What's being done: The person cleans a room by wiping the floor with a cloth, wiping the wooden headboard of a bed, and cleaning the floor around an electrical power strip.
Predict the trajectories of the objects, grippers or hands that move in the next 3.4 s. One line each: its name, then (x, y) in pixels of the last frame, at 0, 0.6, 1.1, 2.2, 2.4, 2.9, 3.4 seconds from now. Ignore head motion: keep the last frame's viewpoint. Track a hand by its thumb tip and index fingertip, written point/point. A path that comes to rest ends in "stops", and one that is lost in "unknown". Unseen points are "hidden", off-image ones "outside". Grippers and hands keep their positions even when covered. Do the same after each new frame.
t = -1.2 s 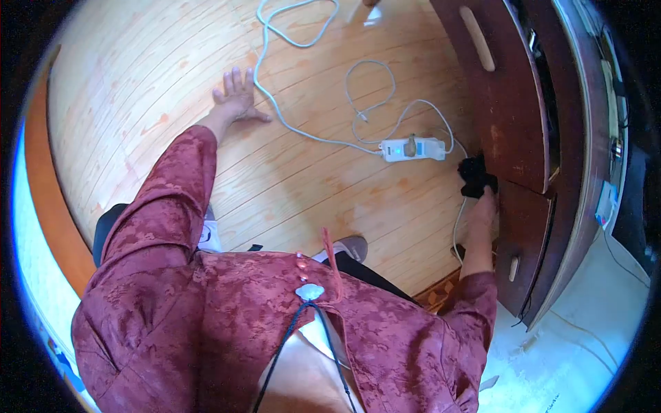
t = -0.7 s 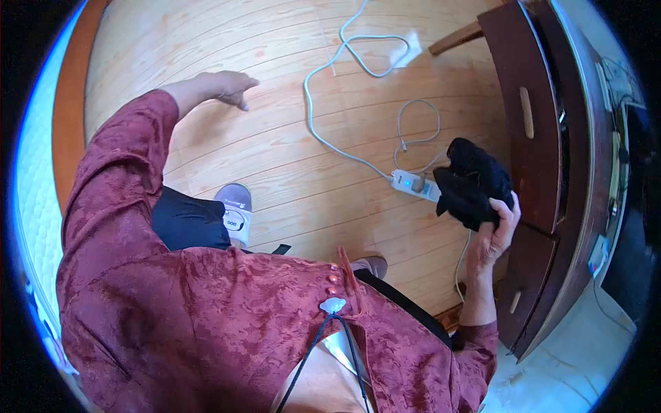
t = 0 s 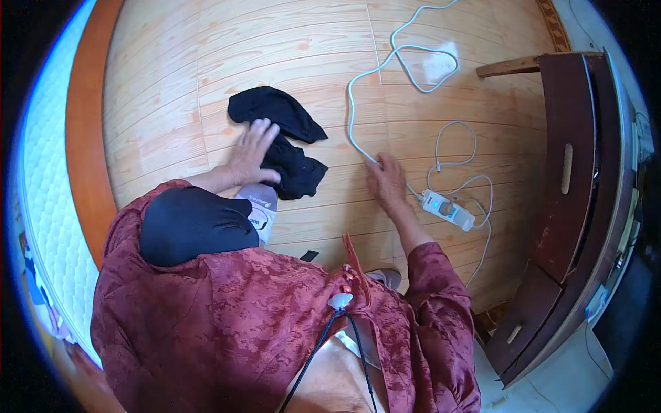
black cloth: (281, 142) (281, 122) (324, 112) (288, 75) (324, 7) (351, 61) (341, 60)
white power strip with cord: (447, 210) (467, 226) stops
left hand: (274, 175)/(275, 127) (291, 138)/(304, 103) (319, 127)/(354, 114) (268, 92)/(295, 83) (313, 28)/(330, 7) (326, 80)/(352, 74) (319, 69)/(342, 59)
right hand: (371, 181)/(370, 160) (436, 173)/(447, 160) (397, 177)/(412, 157) stops

